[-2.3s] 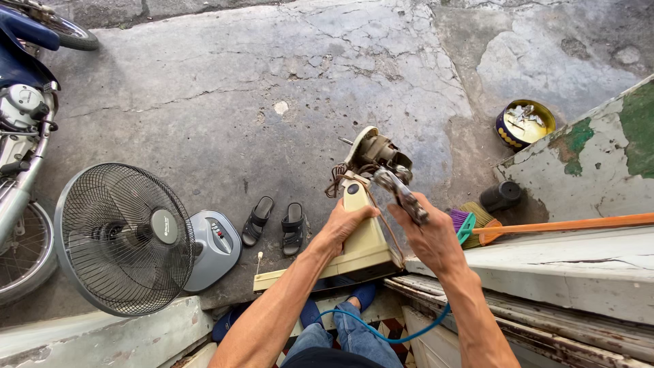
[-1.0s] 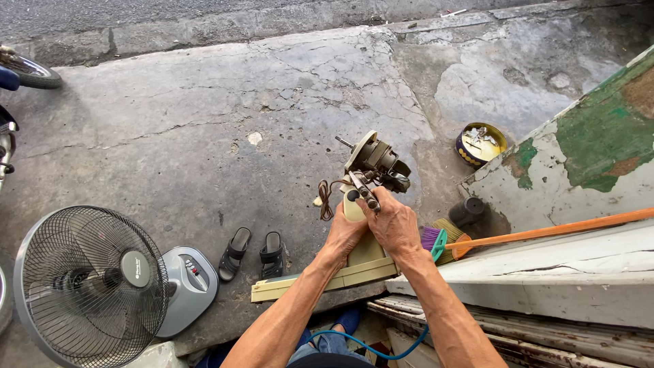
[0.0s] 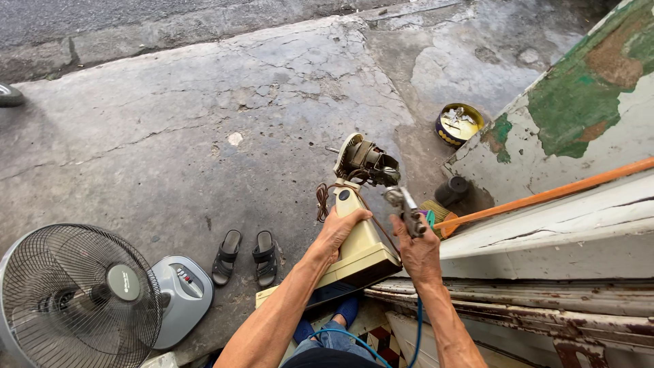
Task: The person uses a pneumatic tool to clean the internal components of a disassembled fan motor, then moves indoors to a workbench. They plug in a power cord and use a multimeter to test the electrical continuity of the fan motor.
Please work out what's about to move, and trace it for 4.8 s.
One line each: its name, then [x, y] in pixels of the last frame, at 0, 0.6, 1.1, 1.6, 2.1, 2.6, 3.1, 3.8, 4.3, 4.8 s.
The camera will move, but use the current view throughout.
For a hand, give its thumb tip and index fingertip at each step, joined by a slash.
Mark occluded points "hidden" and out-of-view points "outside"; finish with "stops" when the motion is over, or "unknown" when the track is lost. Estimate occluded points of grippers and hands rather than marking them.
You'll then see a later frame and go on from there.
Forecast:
cream fan body with exposed motor: [353, 217] [347, 225] [351, 228] [344, 245] [337, 252] [314, 253] [296, 258] [294, 259] [300, 263] [302, 263]
metal air spray gun with blue hose: [407, 209] [405, 221] [438, 226] [427, 239] [391, 234] [390, 223] [371, 213] [355, 230] [352, 229] [367, 231]
left hand: [369, 214]/[360, 208] [361, 218]/[358, 218] [360, 228]/[358, 224] [341, 231]/[355, 248] [331, 230]/[362, 239] [301, 233]/[340, 236] [280, 243]/[322, 243] [281, 241]/[322, 242] [289, 244]/[327, 246] [289, 242]/[327, 244]
right hand: [395, 221]/[401, 228] [393, 229]/[401, 236] [419, 234]/[413, 246] [410, 249]/[400, 261] [375, 245]/[377, 245] [377, 232]/[368, 240] [357, 221]/[356, 225] [342, 240]/[346, 246] [342, 242]/[353, 247] [353, 243]/[345, 254]

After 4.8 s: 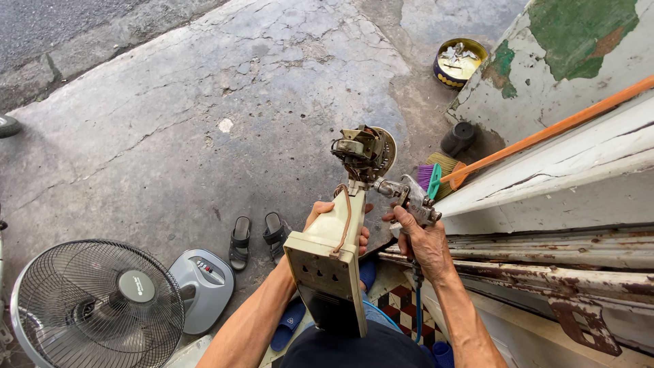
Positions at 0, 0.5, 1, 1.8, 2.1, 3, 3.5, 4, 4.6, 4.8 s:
cream fan body with exposed motor: [340, 225] [339, 219] [342, 219] [366, 227] [380, 228] [383, 220] [385, 221] [382, 226] [370, 223] [364, 223]
metal air spray gun with blue hose: [413, 200] [422, 202] [422, 201] [414, 201] [418, 201] [473, 216] [453, 221] [468, 196] [495, 197] [489, 191]
left hand: [328, 203]/[368, 209] [324, 212]/[368, 208] [325, 213]/[369, 208] [356, 207]/[389, 219] [372, 202]/[400, 218] [387, 225]/[383, 203] [392, 230]/[390, 203] [391, 240]/[388, 205] [392, 227]/[372, 200] [389, 225]/[371, 196]
right hand: [396, 211]/[386, 221] [412, 211]/[400, 221] [407, 212]/[402, 227] [400, 214]/[404, 215] [409, 216]/[420, 213] [448, 231]/[441, 231] [434, 237]/[445, 236] [447, 211]/[449, 203] [465, 212]/[457, 215] [462, 205]/[456, 212]

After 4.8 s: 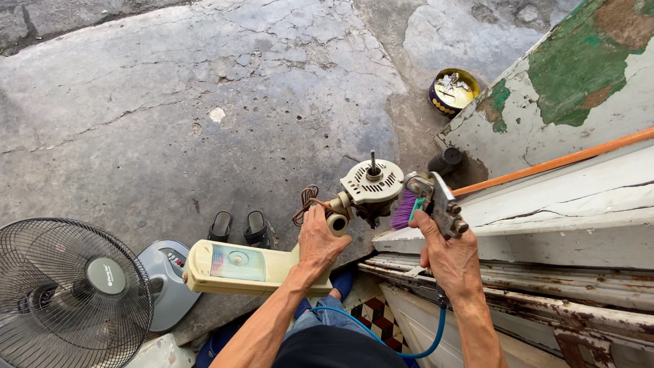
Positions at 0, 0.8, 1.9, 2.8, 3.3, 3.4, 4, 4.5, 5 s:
cream fan body with exposed motor: [322, 235] [311, 235] [326, 223] [309, 232] [298, 237] [298, 234] [294, 222] [291, 216] [267, 232]
metal air spray gun with blue hose: [439, 204] [405, 190] [388, 220] [426, 200] [395, 198] [392, 196] [393, 179] [380, 181] [305, 197]
left hand: [346, 236]/[329, 208] [341, 229]/[336, 203] [344, 219]/[331, 205] [314, 226]/[311, 215] [291, 233]/[323, 226] [293, 229]/[326, 222] [290, 220]/[320, 216] [289, 211]/[315, 212] [268, 200]/[294, 203]
right hand: [418, 218]/[411, 224] [391, 204]/[399, 209] [381, 230]/[387, 230] [408, 213]/[398, 214] [383, 215]/[372, 211] [376, 213]/[363, 217] [375, 197]/[366, 211] [363, 198]/[368, 212] [304, 217]/[304, 201]

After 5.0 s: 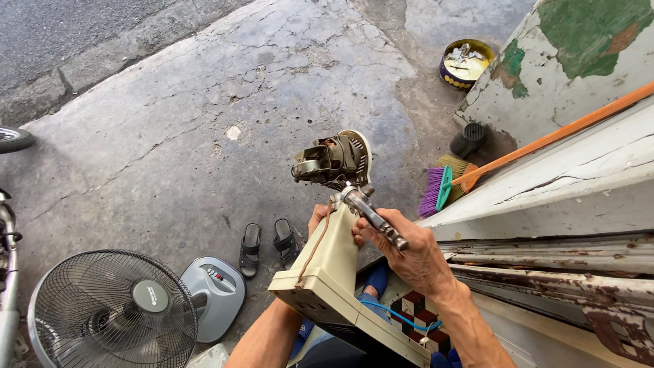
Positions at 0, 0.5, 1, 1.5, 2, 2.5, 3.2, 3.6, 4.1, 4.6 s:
cream fan body with exposed motor: [329, 240] [322, 245] [318, 244] [326, 244] [301, 242] [295, 233] [354, 264] [371, 276] [382, 275] [388, 211]
metal air spray gun with blue hose: [370, 215] [347, 200] [363, 196] [376, 190] [369, 171] [394, 160] [353, 192] [339, 222] hidden hidden
left hand: [331, 209]/[357, 213] [320, 210]/[349, 215] [314, 213]/[343, 213] [320, 214]/[349, 213] [292, 221]/[324, 216] [288, 226]/[308, 217] [348, 261]/[352, 259] [369, 276]/[364, 275] [380, 257]/[353, 276] [448, 246]/[398, 261]
right hand: [368, 236]/[368, 218] [346, 213]/[356, 206] [355, 211]/[367, 211] [365, 210]/[371, 215] [363, 188]/[366, 191] [393, 186]/[388, 190] [365, 203]/[369, 204] [345, 208]/[337, 211] [387, 300]/[359, 267] [394, 240]/[365, 230]

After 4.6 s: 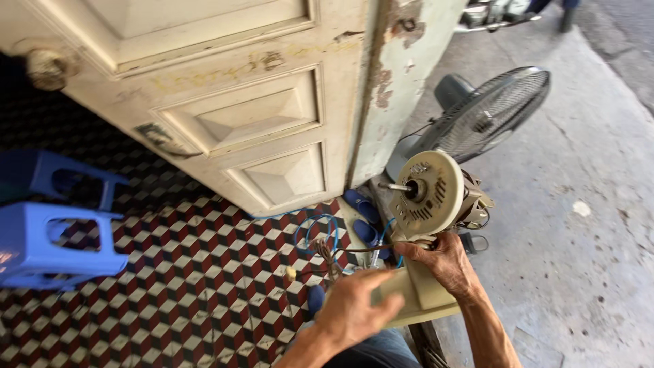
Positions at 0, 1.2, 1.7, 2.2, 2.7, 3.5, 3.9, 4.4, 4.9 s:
cream fan body with exposed motor: [424, 245] [408, 274] [346, 277] [327, 273] [320, 273] [319, 272] [317, 268] [314, 271] [314, 278]
left hand: [400, 294]/[383, 247] [346, 240]/[340, 254] [263, 261]/[267, 251] [236, 253]/[246, 266] [206, 256]/[227, 265] [230, 263]/[218, 236] [231, 265]/[225, 241] [221, 259]/[219, 259] [217, 264]/[219, 256]
right hand: [400, 247]/[403, 229] [382, 286]/[380, 268] [320, 294]/[326, 278] [301, 292]/[310, 277] [292, 295]/[297, 272] [289, 290]/[292, 271] [283, 285]/[288, 262] [281, 291]/[284, 270] [273, 297]/[281, 279]

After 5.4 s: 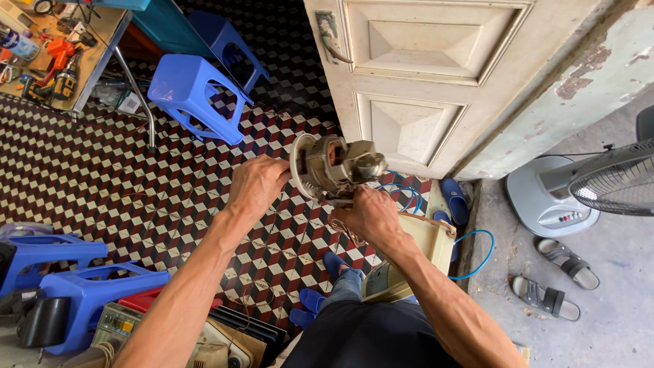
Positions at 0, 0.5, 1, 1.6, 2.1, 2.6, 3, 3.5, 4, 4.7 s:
cream fan body with exposed motor: [373, 215] [371, 214] [369, 214] [377, 214] [378, 215] [372, 211] [358, 203] [275, 178] [142, 155] outside
left hand: [287, 174]/[292, 169] [287, 174]/[293, 167] [284, 173]/[288, 168] [296, 172]/[298, 162] [302, 179]/[293, 151] [290, 174]/[291, 161] [272, 180]/[271, 173] [185, 174]/[175, 173] [3, 106]/[19, 138] outside
right hand: [336, 216]/[350, 201] [335, 212]/[349, 203] [332, 214]/[350, 205] [340, 213]/[353, 207] [339, 214]/[352, 209] [333, 214]/[350, 208] [324, 215]/[333, 200] [251, 197]/[253, 182] [124, 163]/[126, 159] outside

